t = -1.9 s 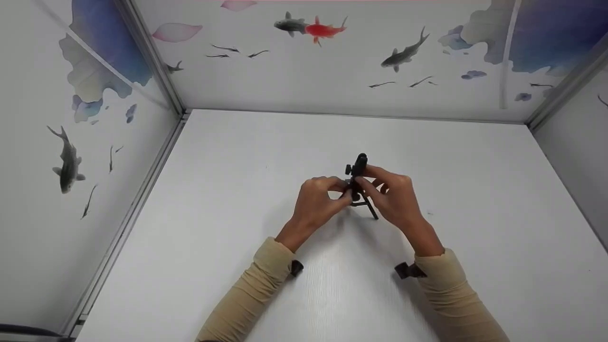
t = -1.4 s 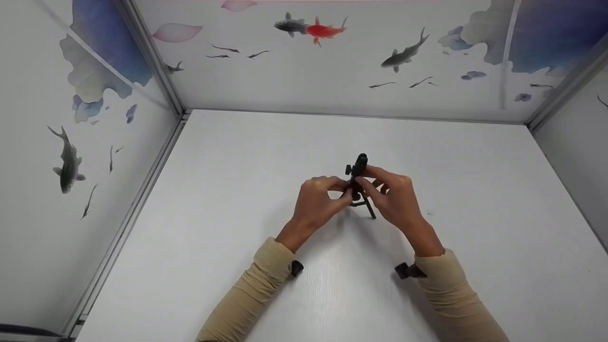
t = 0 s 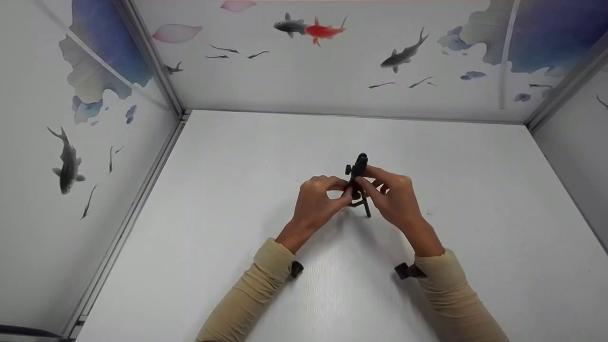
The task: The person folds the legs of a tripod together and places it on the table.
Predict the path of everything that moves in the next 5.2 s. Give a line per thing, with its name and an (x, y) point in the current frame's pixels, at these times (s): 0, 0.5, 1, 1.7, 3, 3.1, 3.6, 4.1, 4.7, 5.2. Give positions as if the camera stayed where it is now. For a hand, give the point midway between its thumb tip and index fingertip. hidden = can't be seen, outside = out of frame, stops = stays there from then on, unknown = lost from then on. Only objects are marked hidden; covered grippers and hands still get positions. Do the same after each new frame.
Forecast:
left hand: (353, 188) (354, 188) (354, 188) (354, 187) (354, 187) (355, 187) (356, 186) (348, 197) (348, 201) (350, 202)
right hand: (362, 177) (361, 177) (361, 177) (361, 177) (361, 177) (361, 177) (362, 178) (367, 192) (360, 202) (359, 203)

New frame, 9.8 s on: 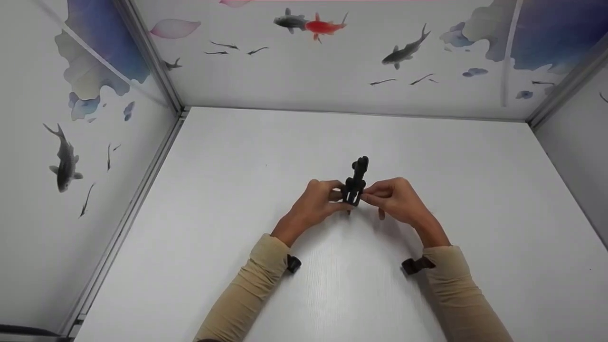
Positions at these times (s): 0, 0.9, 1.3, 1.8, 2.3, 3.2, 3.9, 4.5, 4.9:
left hand: (356, 201) (355, 201) (355, 202) (355, 202) (357, 200) (359, 173) (364, 169) (354, 167) (350, 167)

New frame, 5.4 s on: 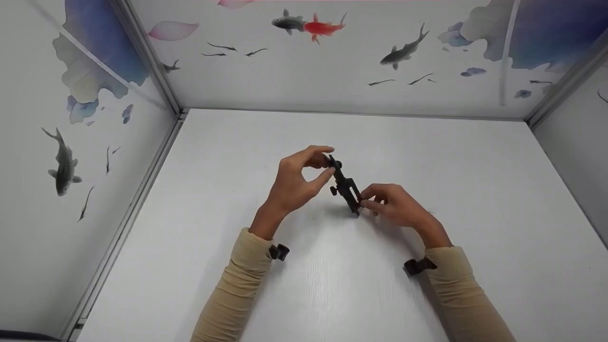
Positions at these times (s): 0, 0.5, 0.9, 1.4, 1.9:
black mini tripod: (343, 184) (338, 186) (336, 192) (337, 199) hidden
left hand: (338, 163) (323, 172) (315, 184) (312, 196) unknown

